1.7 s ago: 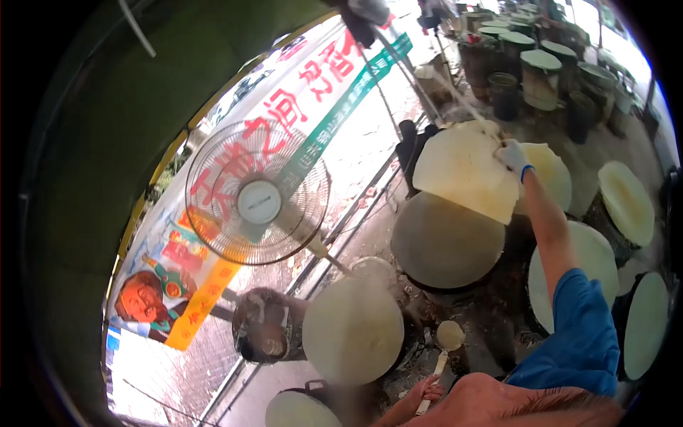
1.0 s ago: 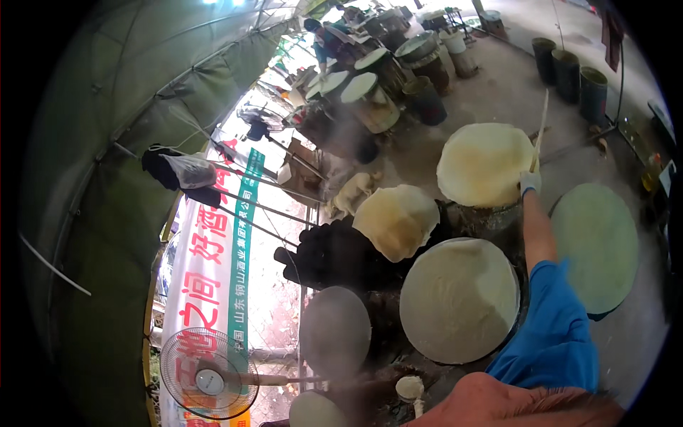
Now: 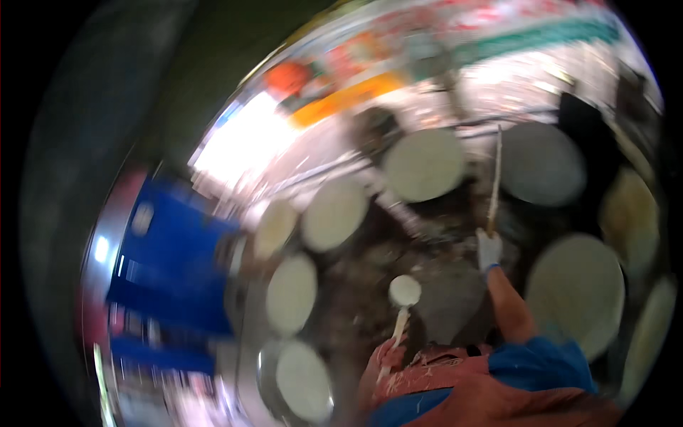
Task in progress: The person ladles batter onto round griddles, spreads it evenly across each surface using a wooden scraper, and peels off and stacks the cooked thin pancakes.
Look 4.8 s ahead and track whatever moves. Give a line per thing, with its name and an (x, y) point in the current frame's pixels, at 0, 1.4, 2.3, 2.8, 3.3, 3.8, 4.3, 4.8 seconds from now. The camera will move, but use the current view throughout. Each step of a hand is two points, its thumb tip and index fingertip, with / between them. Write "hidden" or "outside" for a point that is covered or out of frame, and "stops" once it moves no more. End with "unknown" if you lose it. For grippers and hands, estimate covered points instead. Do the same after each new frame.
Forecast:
metal ladle with pale handle: (401, 313) (175, 402) (350, 282) (535, 138) (529, 113) (475, 160) stops
long wooden scraper: (495, 184) (206, 360) (407, 292) (565, 202) (554, 162) (557, 175) (534, 157) (567, 159)
left hand: (392, 339)/(401, 337) (187, 412)/(188, 412) (345, 289)/(348, 291) (526, 160)/(529, 153) (517, 133)/(521, 115) (460, 177)/(469, 166) (450, 178)/(459, 164) (452, 182)/(458, 168)
right hand: (482, 230)/(484, 234) (233, 357)/(230, 348) (438, 313)/(448, 310) (563, 241)/(571, 236) (553, 205)/(556, 208) (552, 191)/(556, 192) (540, 185)/(544, 185) (567, 182)/(567, 189)

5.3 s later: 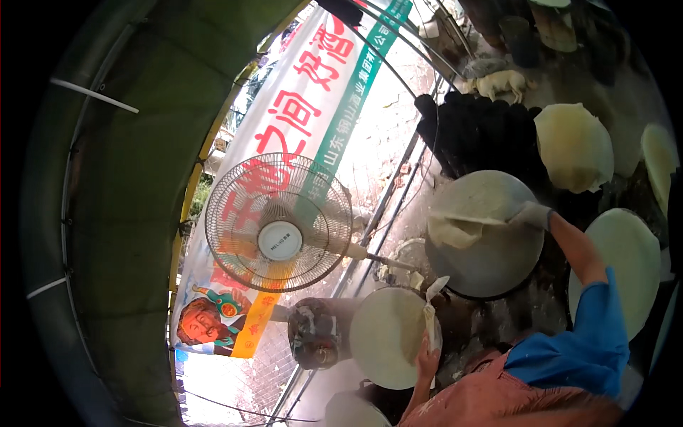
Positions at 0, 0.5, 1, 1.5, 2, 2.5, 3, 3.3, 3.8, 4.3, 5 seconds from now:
metal ladle with pale handle: (430, 312) (422, 342) (421, 354) (412, 366) (398, 378) (398, 376) (413, 368) (417, 358) (411, 371) (405, 365) (430, 295)
long wooden scraper: (475, 220) (481, 252) (488, 268) (533, 271) (494, 303) (522, 274) (496, 287) (521, 240) (519, 199) (491, 253) (514, 252)
left hand: (435, 350)/(426, 333) (436, 378)/(421, 364) (436, 386)/(420, 374) (423, 401)/(410, 388) (407, 412)/(396, 394) (406, 412)/(405, 396) (415, 403)/(417, 386) (417, 390)/(418, 378) (413, 390)/(411, 398) (402, 389)/(401, 398) (432, 311)/(426, 321)
right hand: (514, 224)/(517, 225) (525, 242)/(524, 241) (540, 246)/(536, 245) (593, 266)/(591, 267) (509, 334)/(512, 326) (531, 303)/(533, 301) (510, 310)/(515, 308) (536, 277)/(540, 274) (528, 237)/(534, 235) (516, 292)/(517, 284) (544, 277)/(548, 275)

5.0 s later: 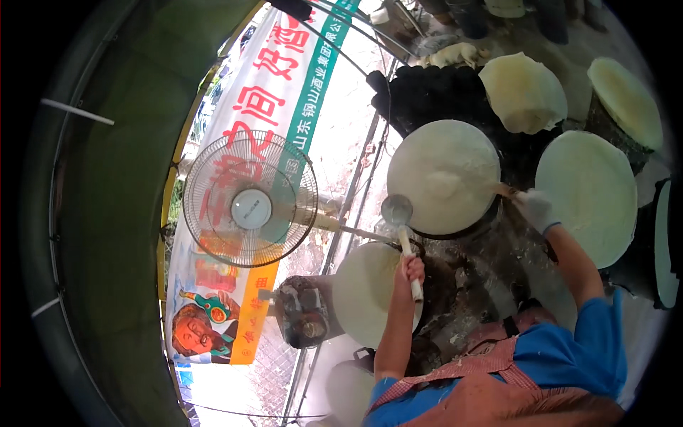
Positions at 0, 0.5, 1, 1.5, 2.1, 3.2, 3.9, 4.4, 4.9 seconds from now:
metal ladle with pale handle: (404, 237) (420, 257) (446, 315) (532, 343) (563, 238) (508, 350) (525, 363) (466, 374) (464, 411)
long wooden scraper: (480, 186) (458, 214) (488, 266) (653, 243) (599, 255) (598, 266) (630, 155) (514, 215) (430, 340)
left hand: (409, 253)/(406, 264) (432, 278)/(435, 280) (443, 337)/(455, 334) (525, 356)/(523, 367) (572, 245)/(567, 247) (502, 370)/(499, 382) (512, 389)/(528, 378) (463, 398)/(465, 408) (471, 418)/(481, 421)
right hand: (516, 205)/(520, 203) (511, 257)/(514, 251) (534, 314)/(537, 303) (652, 301)/(653, 297) (613, 294)/(614, 289) (603, 326)/(603, 313) (635, 212)/(635, 202) (531, 251)/(528, 245) (480, 323)/(482, 319)

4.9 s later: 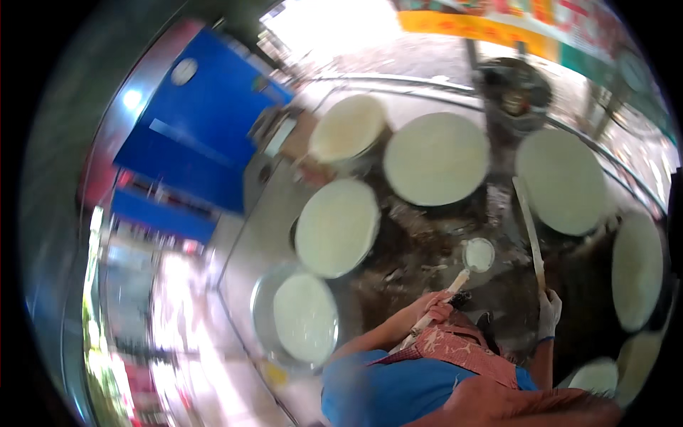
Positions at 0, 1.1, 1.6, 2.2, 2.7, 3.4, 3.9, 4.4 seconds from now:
metal ladle with pale handle: (461, 280) (343, 340) (335, 327) (340, 312) (339, 318) (324, 355) (212, 348) (224, 350)
long wooden scraper: (530, 235) (314, 284) (263, 165) (356, 77) (370, 90) (305, 326) (255, 310) (261, 319)
thin round pancake: (337, 227) (337, 227) (319, 179) (336, 125) (348, 129) stops
left hand: (449, 288)/(443, 300) (345, 362)/(343, 371) (339, 348)/(338, 359) (347, 327)/(351, 327) (349, 338)/(353, 332) (328, 357)/(330, 358) (219, 358)/(222, 360) (237, 363)/(243, 369)
right hand: (543, 291)/(542, 292) (344, 272)/(341, 260) (310, 162)/(312, 153) (360, 98)/(367, 103) (385, 118)/(392, 116) (312, 307)/(316, 300) (275, 307)/(272, 298) (293, 316)/(295, 310)

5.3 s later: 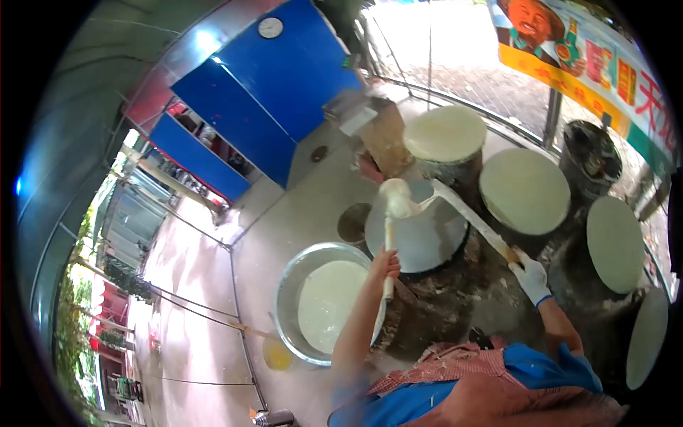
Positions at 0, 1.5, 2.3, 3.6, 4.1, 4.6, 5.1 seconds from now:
metal ladle with pale handle: (390, 226) (366, 287) (367, 299) (375, 341) (379, 352) (367, 355) (342, 362)
long wooden scraper: (475, 221) (406, 224) (408, 229) (425, 245) (428, 240) (471, 246) (434, 271)
left hand: (395, 249)/(393, 254) (366, 322)/(358, 303) (377, 333)/(363, 320) (395, 365)/(379, 355) (393, 380)/(377, 370) (383, 391)/(368, 379) (360, 398)/(347, 386)
right hand: (511, 266)/(515, 257) (427, 246)/(429, 243) (448, 232)/(451, 237) (464, 230)/(466, 231) (468, 216)/(470, 219) (529, 234)/(521, 234) (457, 302)/(458, 295)

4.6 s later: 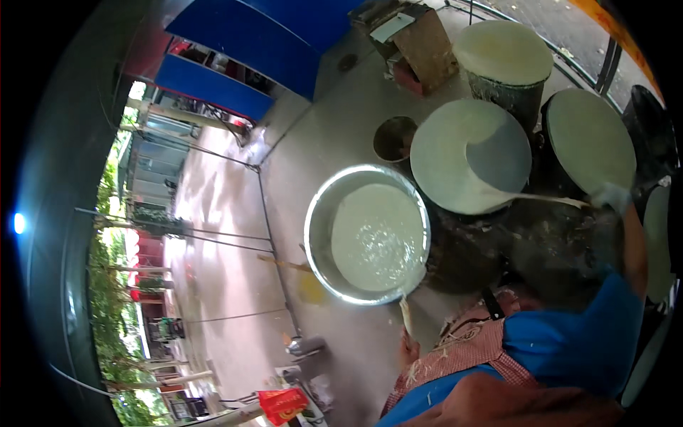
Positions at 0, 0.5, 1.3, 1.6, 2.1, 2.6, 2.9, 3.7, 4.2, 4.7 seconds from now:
metal ladle with pale handle: (407, 302) (380, 312) (407, 312) (411, 300) (428, 294) (396, 294) (401, 295) (439, 205) (442, 245) (507, 296)
long wooden scraper: (534, 197) (491, 221) (520, 180) (507, 202) (513, 127) (516, 167) (529, 143) (509, 189) (490, 203) (627, 281)
left hand: (418, 343)/(405, 329) (396, 353)/(383, 337) (407, 342)/(407, 351) (413, 335)/(411, 343) (422, 329)/(418, 336) (401, 329)/(398, 334) (401, 322)/(401, 327) (441, 216)/(441, 225) (430, 266)/(426, 280) (488, 301)/(476, 310)
right hand: (597, 205)/(589, 201) (511, 263)/(513, 253) (531, 218)/(532, 216) (528, 242)/(529, 239) (535, 157)/(537, 157) (530, 194)/(527, 194) (539, 192)/(538, 191) (531, 228)/(534, 224) (519, 269)/(528, 262) (599, 323)/(602, 326)

